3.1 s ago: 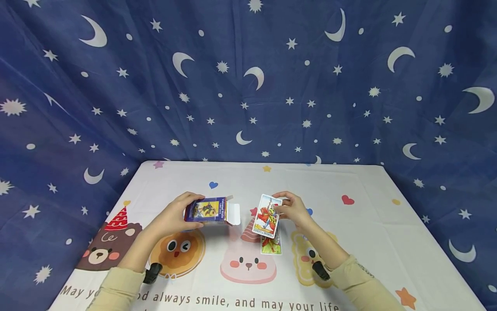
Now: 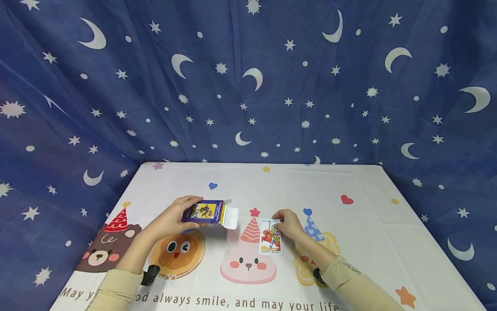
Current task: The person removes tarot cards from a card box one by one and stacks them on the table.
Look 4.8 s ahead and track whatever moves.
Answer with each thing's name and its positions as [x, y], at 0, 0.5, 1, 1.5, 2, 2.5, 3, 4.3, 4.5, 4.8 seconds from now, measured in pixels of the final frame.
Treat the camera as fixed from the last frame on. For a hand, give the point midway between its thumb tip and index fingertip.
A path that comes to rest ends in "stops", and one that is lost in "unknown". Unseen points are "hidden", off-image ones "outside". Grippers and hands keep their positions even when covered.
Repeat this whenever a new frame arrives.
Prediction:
right hand: [273, 223] [273, 224] [272, 224] [264, 224] [262, 227] [262, 227] [267, 223] [273, 229] [272, 225] [262, 213]

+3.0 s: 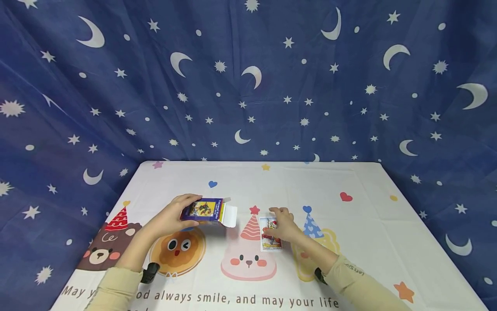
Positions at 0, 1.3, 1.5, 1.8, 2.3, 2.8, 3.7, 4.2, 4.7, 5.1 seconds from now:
purple tarot card box: [203, 209] [204, 209] [204, 209] [207, 210] [211, 213] [216, 212] [220, 210] [217, 209] [215, 208] [213, 207]
left hand: [199, 211] [199, 210] [200, 210] [204, 211] [208, 215] [213, 212] [217, 211] [214, 210] [212, 209] [210, 208]
right hand: [267, 221] [273, 226] [272, 223] [262, 211] [249, 210] [244, 213] [239, 214] [240, 214] [243, 212] [242, 210]

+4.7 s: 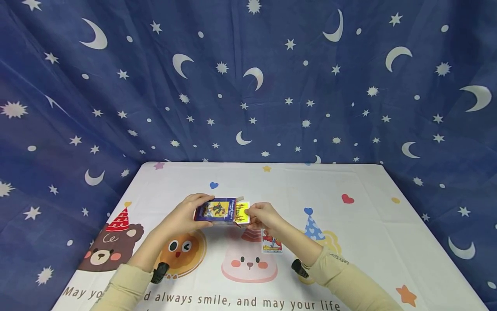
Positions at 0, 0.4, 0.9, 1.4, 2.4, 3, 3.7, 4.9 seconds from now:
purple tarot card box: [216, 209] [214, 208] [213, 207] [212, 206] [207, 205] stops
yellow tarot card with four wands: [241, 213] [241, 211] [242, 209] [245, 208] [256, 208] [268, 219] [274, 223] [272, 236]
left hand: [213, 211] [211, 209] [209, 208] [209, 207] [203, 207] stops
right hand: [244, 213] [243, 212] [246, 217] [252, 210] [263, 209] [274, 210] [281, 216] [278, 229]

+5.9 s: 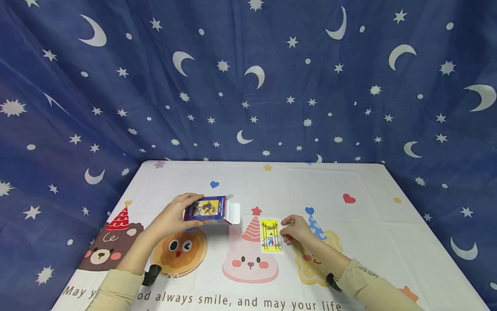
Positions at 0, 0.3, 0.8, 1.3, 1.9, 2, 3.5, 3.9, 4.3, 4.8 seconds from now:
purple tarot card box: [206, 208] [207, 208] [208, 208] [208, 208] [209, 209] [211, 209] [220, 211] [221, 212] stops
right hand: [280, 229] [279, 227] [273, 231] [275, 232] [275, 226] [275, 222] [257, 211] [252, 210] [249, 212] [245, 216]

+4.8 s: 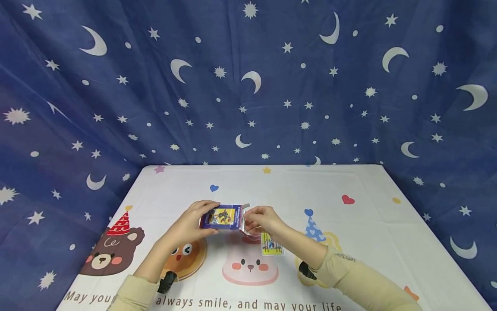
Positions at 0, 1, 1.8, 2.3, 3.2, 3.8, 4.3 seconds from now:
purple tarot card box: [222, 217] [220, 216] [219, 214] [218, 212] [213, 209] stops
tarot card with blue-robed figure: hidden [246, 218] [248, 216] [247, 213] [259, 198] stops
left hand: [218, 218] [217, 216] [216, 215] [215, 213] [210, 211] stops
right hand: [244, 218] [248, 218] [248, 224] [252, 221] [272, 202] stops

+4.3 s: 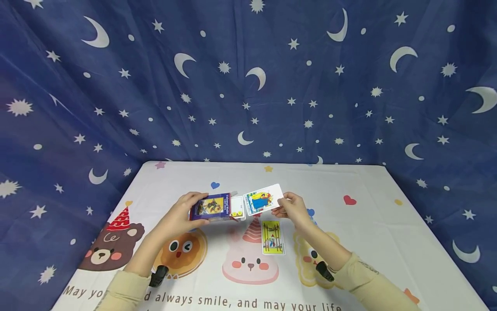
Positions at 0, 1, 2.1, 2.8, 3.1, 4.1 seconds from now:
tarot card with blue-robed figure: [264, 200] [272, 213] [284, 226] [278, 218] [280, 221] [277, 230]
right hand: [278, 202] [283, 203] [288, 208] [283, 212] [286, 215] [285, 225]

